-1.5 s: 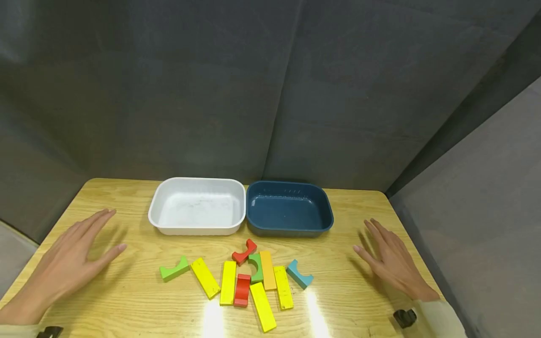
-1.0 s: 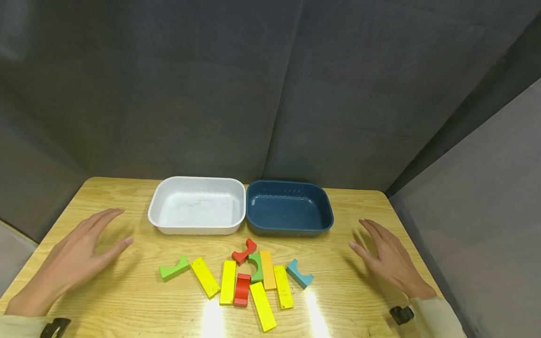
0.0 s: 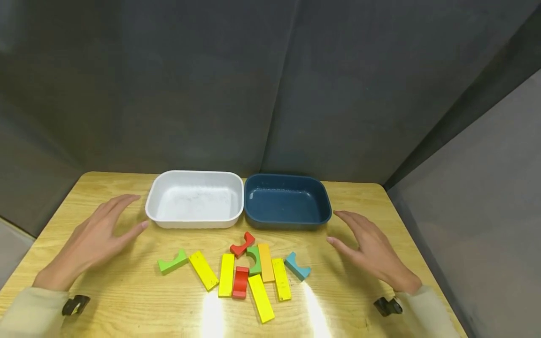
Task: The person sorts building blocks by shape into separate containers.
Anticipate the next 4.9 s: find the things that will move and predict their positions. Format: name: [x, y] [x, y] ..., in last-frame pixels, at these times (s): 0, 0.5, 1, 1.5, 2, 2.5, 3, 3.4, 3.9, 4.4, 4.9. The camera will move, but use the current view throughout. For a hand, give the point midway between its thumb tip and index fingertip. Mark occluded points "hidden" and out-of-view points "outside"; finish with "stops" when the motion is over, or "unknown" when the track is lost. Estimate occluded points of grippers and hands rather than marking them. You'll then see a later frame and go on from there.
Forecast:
left hand: [155, 208] [162, 207] [167, 202] [172, 198] [177, 194] stops
right hand: [338, 224] [320, 232] [304, 243] [296, 248] [288, 261] [285, 275] [285, 277] [285, 275] stops

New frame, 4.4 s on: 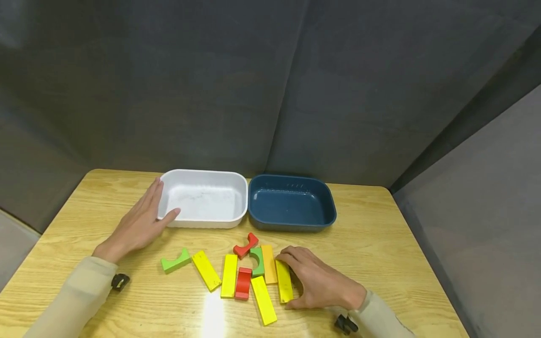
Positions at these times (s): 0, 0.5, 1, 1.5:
yellow rectangular block: [284, 281] [284, 278] [280, 271] [265, 257]
right hand: [287, 278] [287, 275] [285, 269] [271, 256]

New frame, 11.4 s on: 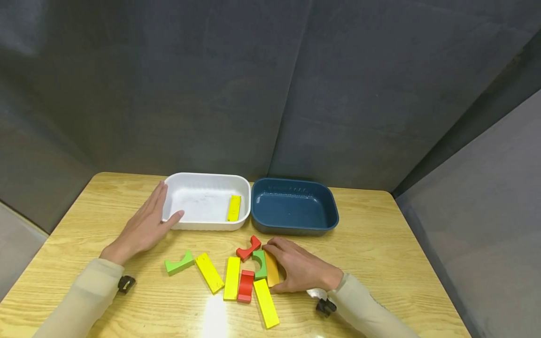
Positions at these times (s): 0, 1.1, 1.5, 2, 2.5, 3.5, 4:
orange rectangular block: [271, 269] [276, 269] [278, 271] [279, 273] [278, 272] [274, 256] [262, 241]
right hand: [273, 265] [278, 266] [280, 267] [281, 269] [281, 268] [277, 254] [265, 239]

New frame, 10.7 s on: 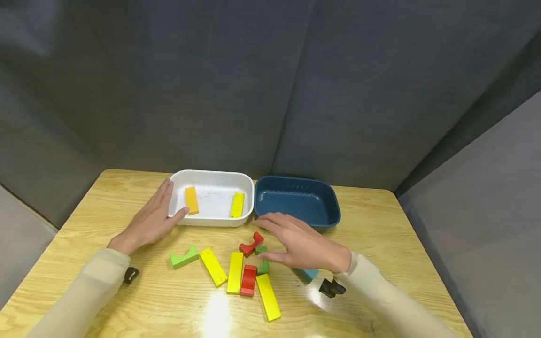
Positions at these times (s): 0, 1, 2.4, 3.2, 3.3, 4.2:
right hand: [264, 241] [274, 292] [269, 299] [269, 296] [269, 297] [270, 302]

